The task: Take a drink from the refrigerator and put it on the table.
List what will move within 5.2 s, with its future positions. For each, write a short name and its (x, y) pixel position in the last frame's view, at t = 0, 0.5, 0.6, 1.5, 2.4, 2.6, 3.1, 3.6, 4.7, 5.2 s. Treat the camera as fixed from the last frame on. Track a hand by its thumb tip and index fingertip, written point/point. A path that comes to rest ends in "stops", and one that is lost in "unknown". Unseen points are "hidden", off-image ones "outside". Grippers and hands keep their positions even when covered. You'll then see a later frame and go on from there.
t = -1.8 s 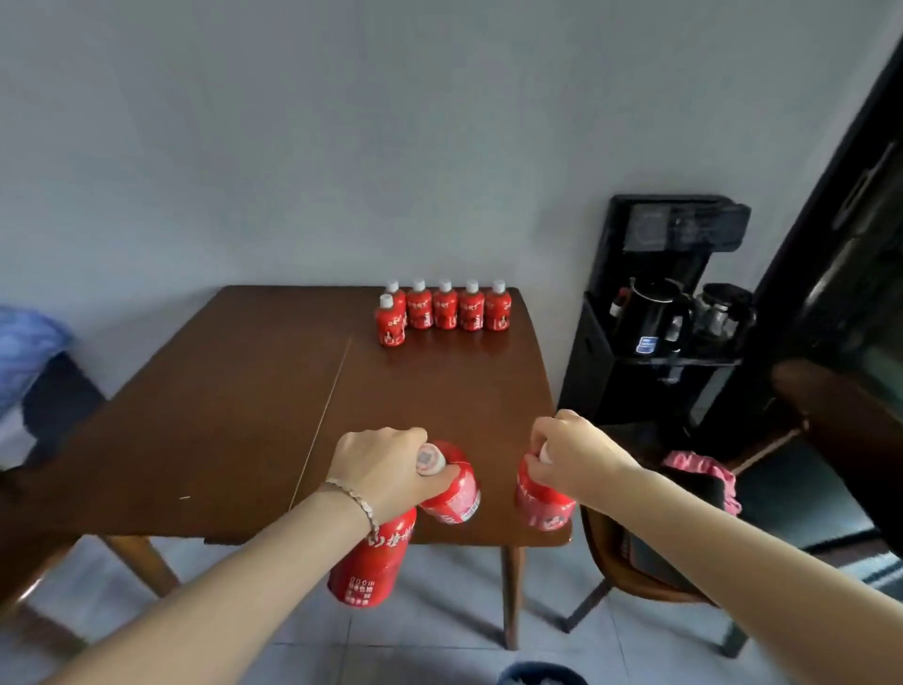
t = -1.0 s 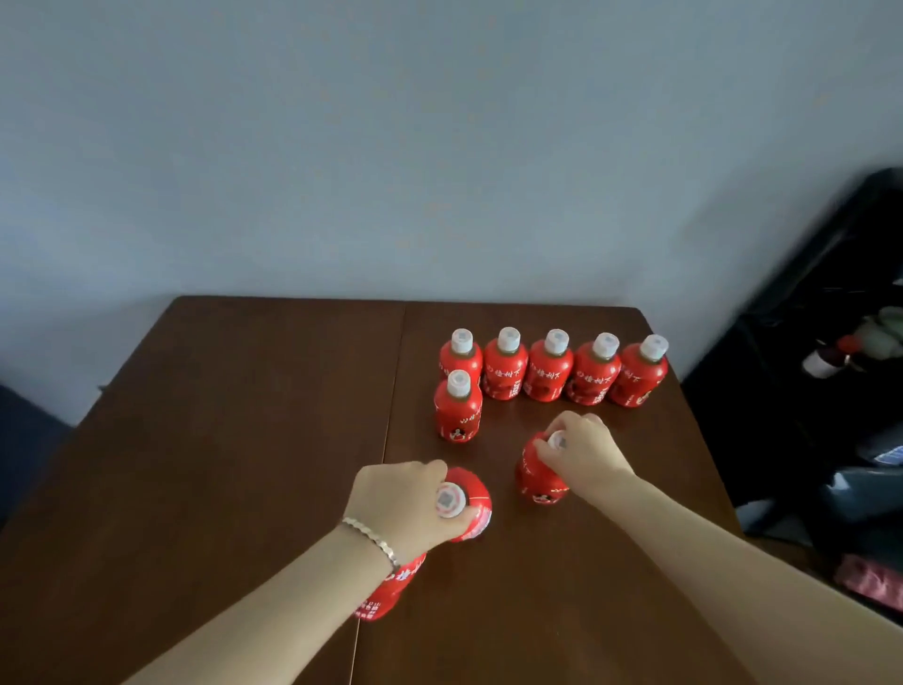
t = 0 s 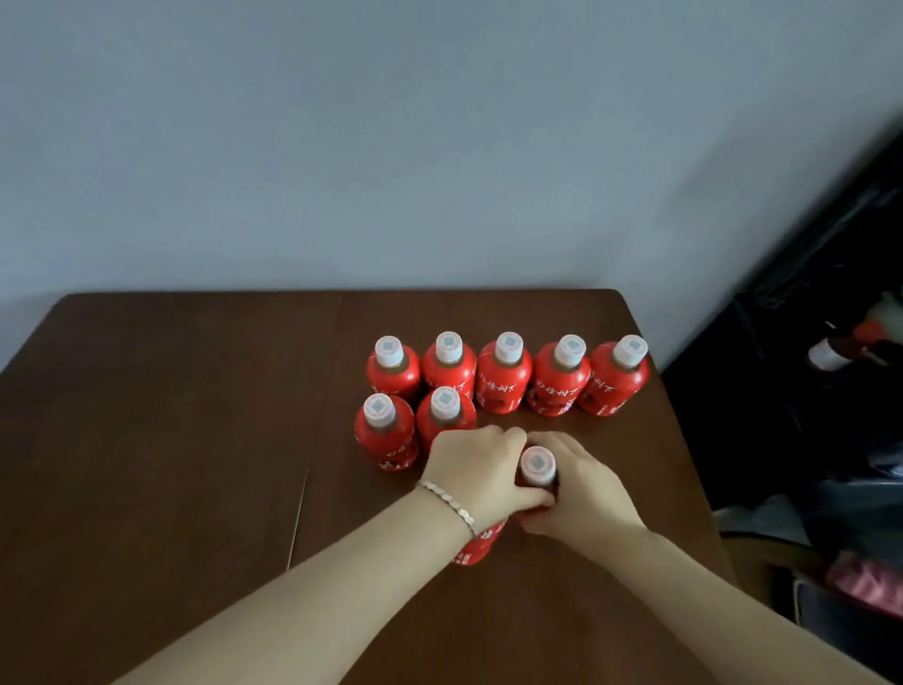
red juice bottle with white cap: (536, 480) (570, 424) (566, 427) stops
red juice bottle with white cap: (480, 540) (516, 429) (505, 427) stops
left hand: (545, 486)/(514, 448) (503, 416)/(522, 376) (491, 402)/(501, 357) (392, 408)/(380, 457) unknown
right hand: (517, 514)/(513, 439) (537, 444)/(577, 390) (545, 457)/(592, 392) (530, 504)/(528, 496) unknown

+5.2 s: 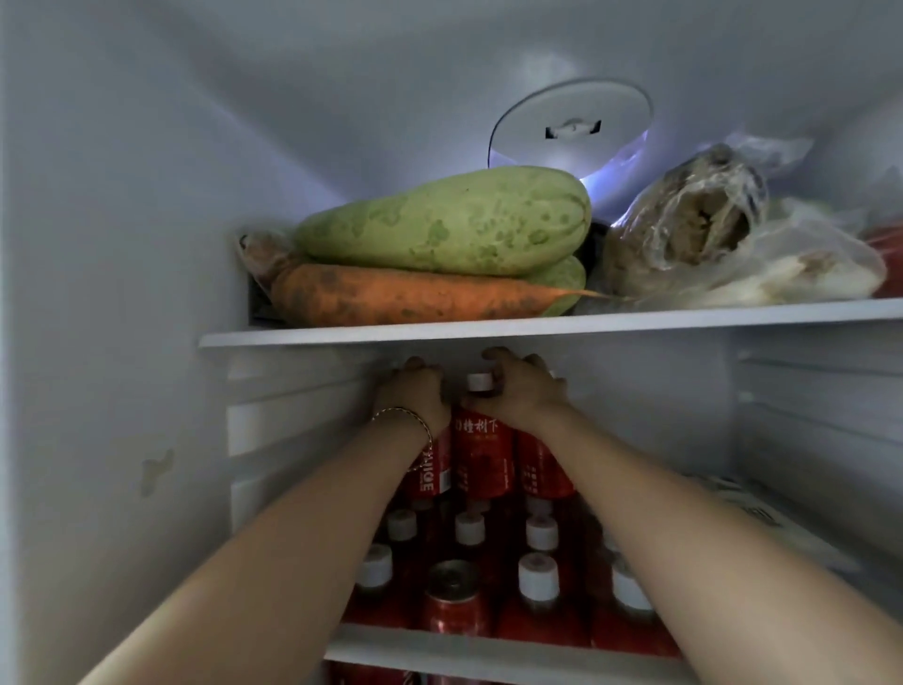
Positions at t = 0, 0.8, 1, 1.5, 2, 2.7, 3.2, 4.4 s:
red juice bottle with white cap: (427, 455) (426, 455) (425, 462) (426, 504) hidden hidden hidden hidden
red juice bottle with white cap: (483, 441) (478, 455) (477, 463) (534, 527) hidden hidden hidden hidden
red juice bottle with white cap: (545, 455) (585, 485) (617, 465) (703, 604) hidden hidden hidden hidden
left hand: (447, 397)/(444, 380) (460, 449)/(450, 406) (451, 474)/(449, 418) (442, 519)/(419, 435) unknown
right hand: (458, 395)/(481, 357) (483, 435)/(500, 399) (486, 457)/(494, 419) (541, 514)/(497, 436) unknown

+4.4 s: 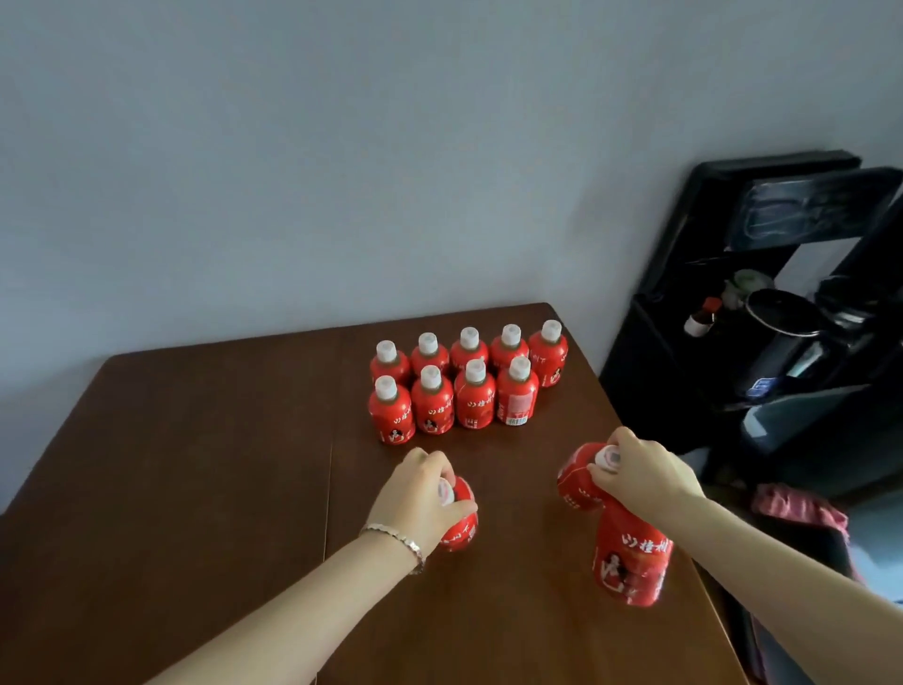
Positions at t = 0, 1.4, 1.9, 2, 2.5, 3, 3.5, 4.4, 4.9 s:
red juice bottle with white cap: (456, 514) (395, 458) (397, 443) (397, 444) (376, 449) (376, 449) (376, 449) hidden hidden
red juice bottle with white cap: (586, 476) (436, 439) (446, 437) (445, 439) (448, 450) (448, 450) (448, 450) hidden hidden
red juice bottle with white cap: (632, 548) (558, 382) (558, 382) (558, 382) (558, 382) (558, 382) (558, 382) (558, 382) hidden
left hand: (479, 492)/(457, 474) (405, 442)/(393, 420) (420, 446)/(384, 427) (421, 447)/(381, 427) (447, 401)/(425, 359) (452, 393)/(442, 362) (464, 392)/(443, 361) outside unknown
right hand: (590, 456)/(609, 444) (422, 416)/(425, 399) (424, 440)/(442, 405) (423, 439)/(447, 402) (561, 425)/(562, 418) (544, 312)/(540, 327) (561, 319)/(563, 344) outside unknown

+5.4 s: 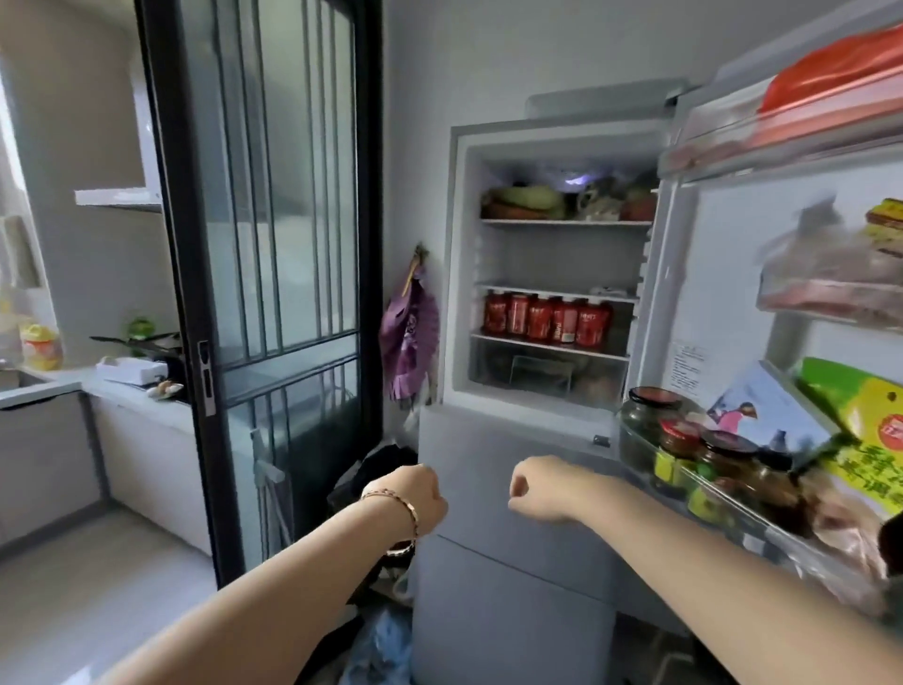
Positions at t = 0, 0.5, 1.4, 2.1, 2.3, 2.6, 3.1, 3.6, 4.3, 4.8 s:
red juice bottle with white cap: (593, 323) (593, 323) (583, 326) (528, 324) (526, 325) (525, 324) (520, 325) (488, 350) (468, 342) (468, 349)
red juice bottle with white cap: (566, 321) (566, 321) (566, 321) (566, 321) (564, 320) (568, 323) (561, 327) (518, 338) (497, 335) (499, 341)
left hand: (436, 495)/(430, 507) (496, 357)/(498, 367) (532, 334)/(536, 333) (537, 299)/(533, 301) (533, 304)/(530, 305) (534, 304)/(528, 306) (546, 317)/(525, 310) (522, 324)/(512, 326) (502, 318)/(487, 323) (506, 324)/(490, 327)
right hand: (515, 499)/(518, 499) (547, 363)/(548, 362) (566, 325)/(597, 311) (534, 327)/(552, 308) (545, 319)/(578, 311) (549, 323)/(577, 317) (536, 335)/(565, 316) (507, 350)/(517, 320) (525, 312)/(547, 303) (534, 310)/(552, 309)

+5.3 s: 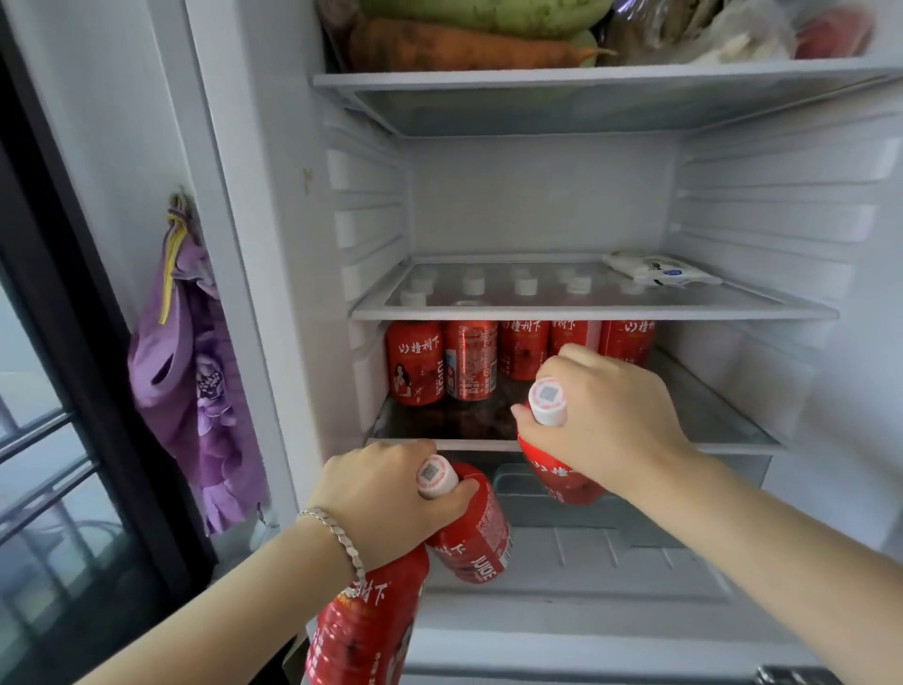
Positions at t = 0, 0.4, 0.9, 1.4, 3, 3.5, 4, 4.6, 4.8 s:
red juice bottle with white cap: (364, 621) outside hidden hidden hidden hidden hidden hidden hidden
red juice bottle with white cap: (466, 520) outside hidden hidden hidden hidden hidden hidden hidden
red juice bottle with white cap: (562, 452) outside hidden hidden hidden hidden hidden hidden hidden
left hand: (488, 469)/(440, 470) outside unknown
right hand: (505, 408)/(544, 402) (326, 643)/(375, 603) unknown

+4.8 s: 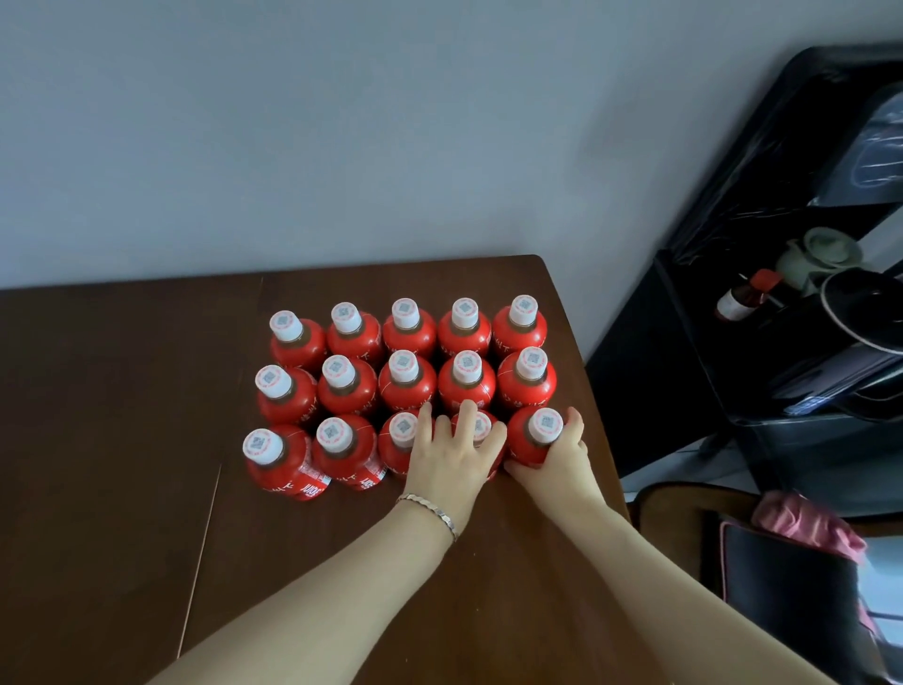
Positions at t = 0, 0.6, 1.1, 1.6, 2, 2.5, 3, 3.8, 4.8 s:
red juice bottle with white cap: (481, 442) (468, 458) (468, 458) hidden hidden hidden hidden hidden hidden
red juice bottle with white cap: (535, 436) (531, 457) (531, 457) hidden hidden hidden hidden hidden hidden
left hand: (454, 501)/(481, 449) (446, 591)/(444, 574) unknown
right hand: (500, 456)/(571, 403) (537, 652)/(547, 597) unknown

